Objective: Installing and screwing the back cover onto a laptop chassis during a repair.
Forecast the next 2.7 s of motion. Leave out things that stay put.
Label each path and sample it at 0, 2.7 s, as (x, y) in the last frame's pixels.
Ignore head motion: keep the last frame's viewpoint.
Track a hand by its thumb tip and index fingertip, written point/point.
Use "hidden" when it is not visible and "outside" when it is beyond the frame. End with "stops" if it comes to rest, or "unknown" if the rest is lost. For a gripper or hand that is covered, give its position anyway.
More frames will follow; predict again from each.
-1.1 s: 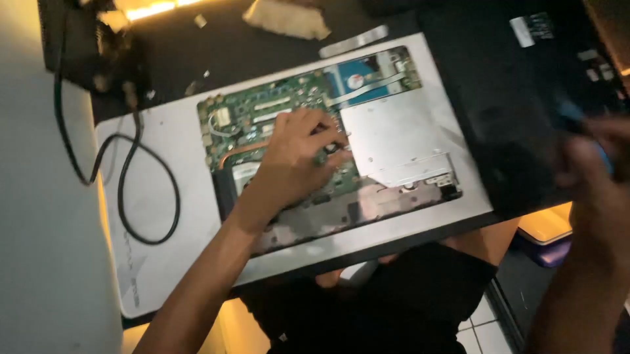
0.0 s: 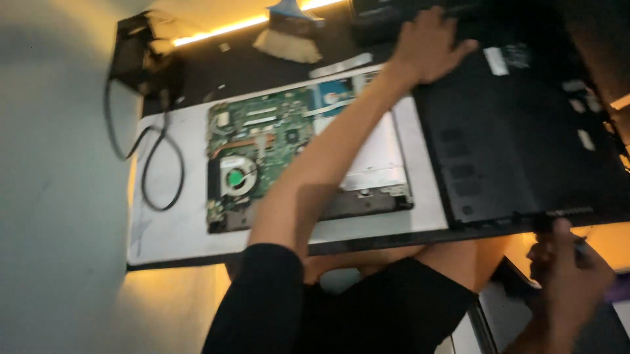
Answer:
left hand: (476, 42)/(452, 28) (446, 112)/(421, 71)
right hand: (563, 219)/(539, 242) (598, 310)/(598, 298)

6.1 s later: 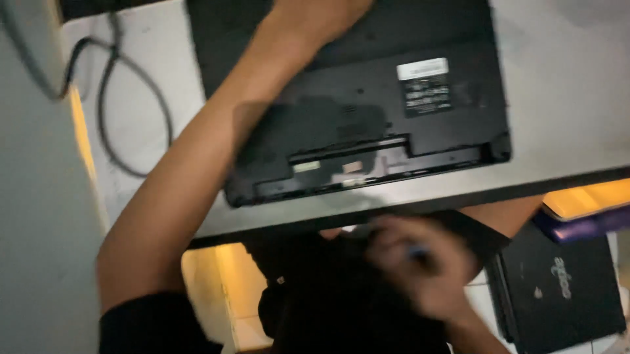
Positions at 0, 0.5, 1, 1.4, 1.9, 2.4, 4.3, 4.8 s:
black laptop back cover: hidden (348, 72) (358, 75) (356, 83) (352, 82) (344, 78) (377, 99) (435, 90)
blue and black screwdriver: (415, 253) hidden hidden hidden outside outside outside outside

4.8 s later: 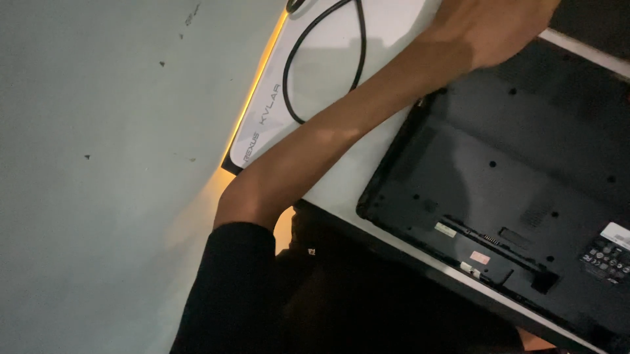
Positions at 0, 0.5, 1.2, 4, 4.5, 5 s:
black laptop back cover: (537, 182) (548, 191) (542, 192) stops
blue and black screwdriver: outside outside outside outside (605, 166) (506, 209)
right hand: (568, 107)/(560, 110) outside (620, 109)/outside outside unknown

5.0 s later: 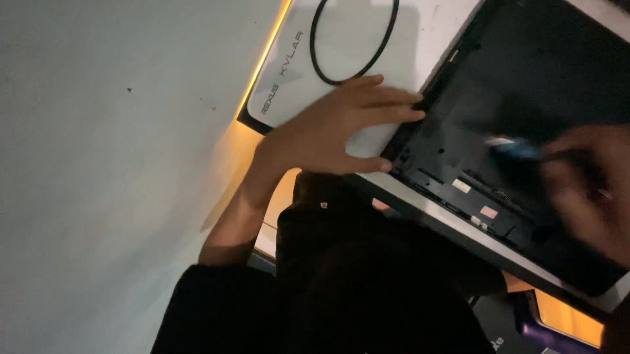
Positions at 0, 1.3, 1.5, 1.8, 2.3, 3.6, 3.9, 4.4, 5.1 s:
blue and black screwdriver: (527, 150) hidden hidden hidden hidden hidden (393, 168) hidden hidden
left hand: (395, 171)/(422, 117) (389, 182)/(406, 128) (389, 181)/(407, 131) (391, 178)/(411, 123) (390, 177)/(407, 123) (376, 165)/(389, 153) (382, 166)/(390, 155) (374, 162)/(392, 149) (380, 163)/(388, 151)
right hand: (520, 189)/(511, 154) (409, 187)/(377, 145) (402, 178)/(401, 139) (412, 173)/(401, 147) (377, 181)/(404, 155) (380, 198)/(420, 173) (371, 212)/(427, 173) (393, 233)/(420, 170) (396, 223)/(422, 185)

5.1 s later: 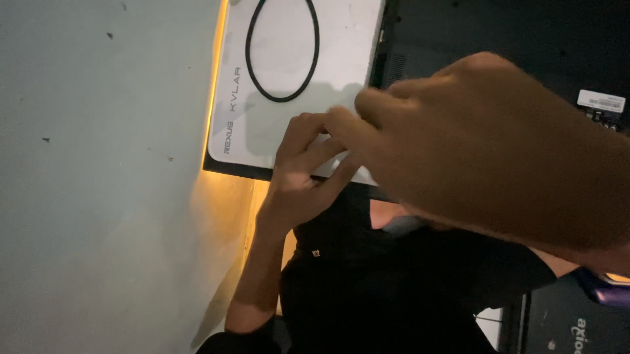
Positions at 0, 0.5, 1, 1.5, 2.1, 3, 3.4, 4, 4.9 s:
left hand: (356, 154)/(359, 139) (361, 159)/(362, 139) (366, 154)/(360, 143) (365, 156)/(369, 135) (359, 173)/(349, 124) (365, 161)/(347, 146) (365, 156)/(359, 142) (361, 162)/(368, 134) (353, 155)/(362, 139)
right hand: (399, 210)/(403, 154) (385, 215)/(409, 159) (368, 211)/(427, 162) (385, 230)/(388, 138) (395, 176)/(397, 144) (359, 185)/(396, 134) (368, 162)/(434, 147) (369, 159)/(401, 140) (380, 193)/(389, 130)

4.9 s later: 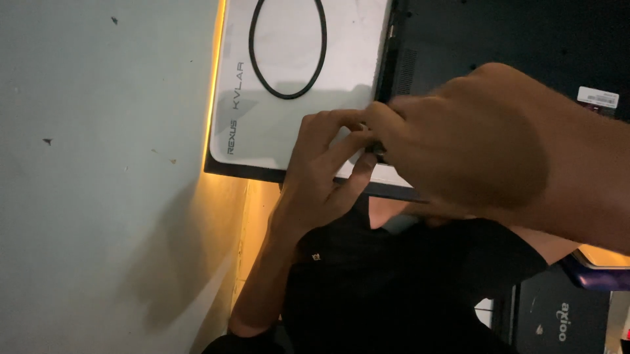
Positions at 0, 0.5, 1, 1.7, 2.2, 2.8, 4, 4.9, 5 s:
left hand: (371, 153)/(381, 137) (361, 150)/(377, 138) (367, 151)/(378, 141) (400, 156)/(383, 111) (403, 145)/(383, 104) (402, 156)/(383, 110) (356, 119)/(378, 103) (394, 144)/(393, 123) (394, 141)/(395, 116)
right hand: (396, 191)/(405, 127) (393, 167)/(399, 133) (406, 204)/(383, 131) (451, 122)/(440, 104) (439, 179)/(406, 151) (426, 169)/(411, 140) (398, 166)/(431, 153) (420, 186)/(394, 112) (430, 160)/(412, 123)

